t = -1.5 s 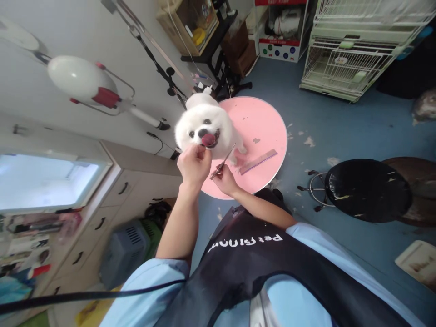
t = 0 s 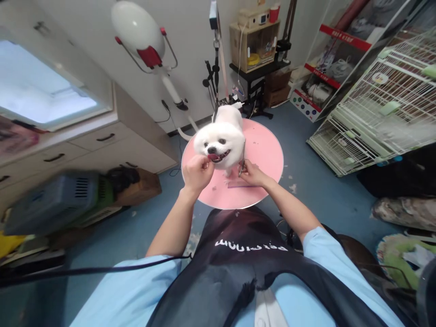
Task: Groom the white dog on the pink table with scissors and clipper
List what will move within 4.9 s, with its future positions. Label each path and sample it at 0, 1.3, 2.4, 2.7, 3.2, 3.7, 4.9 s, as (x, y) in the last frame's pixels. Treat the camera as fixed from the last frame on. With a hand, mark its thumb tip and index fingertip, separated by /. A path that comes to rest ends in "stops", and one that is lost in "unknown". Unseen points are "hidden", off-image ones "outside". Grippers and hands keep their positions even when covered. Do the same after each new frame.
metal grooming scissors: (243, 165) (250, 162) (237, 172) (231, 170) (225, 168) (217, 173) hidden
left hand: (209, 161)/(204, 170) (209, 167)/(204, 174) (213, 159)/(213, 165) (214, 154)/(213, 161) (212, 150)/(211, 154) (211, 149)/(212, 155) (208, 143)/(208, 145)
right hand: (238, 174)/(240, 167) (248, 174)/(245, 164) (230, 178)/(235, 170) (222, 176)/(229, 170) (217, 173)/(224, 166) (208, 175)/(217, 171) unknown

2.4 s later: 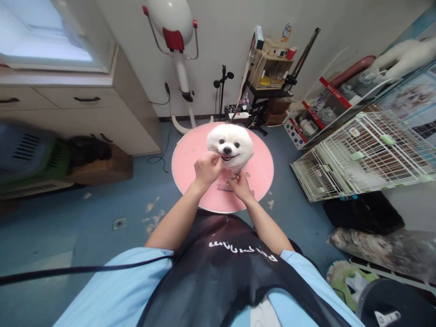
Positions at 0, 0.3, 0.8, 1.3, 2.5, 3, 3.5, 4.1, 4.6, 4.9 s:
metal grooming scissors: (235, 176) (230, 173) (225, 169) (214, 173) hidden hidden hidden (213, 162) (214, 165) (215, 165)
fluffy white dog: (230, 146) (231, 142) (229, 139) (231, 141) (234, 139) stops
left hand: (219, 158)/(218, 163) (221, 154)/(219, 159) (220, 149)/(219, 153) (218, 148)/(218, 154) (219, 142)/(218, 144) (221, 142)/(216, 145) stops
right hand: (227, 180)/(234, 174) (221, 177)/(228, 173) (216, 173)/(223, 168) (206, 172)/(214, 170) unknown

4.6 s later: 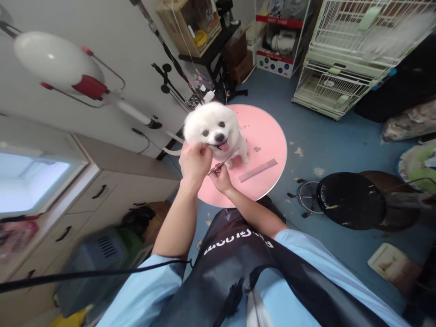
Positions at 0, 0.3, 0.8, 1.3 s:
metal grooming scissors: (220, 166) (220, 165) (228, 162) (250, 158)
left hand: (205, 149)/(206, 154) (205, 150)/(206, 154) (205, 150)/(207, 154) (229, 152)/(235, 152)
right hand: (208, 172)/(216, 166) (208, 174)/(216, 166) (221, 172)/(225, 163) (242, 173)/(242, 164)

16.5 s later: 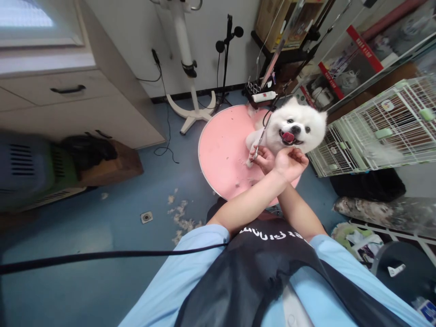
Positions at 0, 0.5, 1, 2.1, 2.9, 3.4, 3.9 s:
metal grooming scissors: hidden (256, 137) hidden (301, 162) (312, 152) (319, 145) (332, 129)
fluffy white dog: hidden (289, 129) (286, 134) (294, 138) (290, 139) (288, 139) (285, 140)

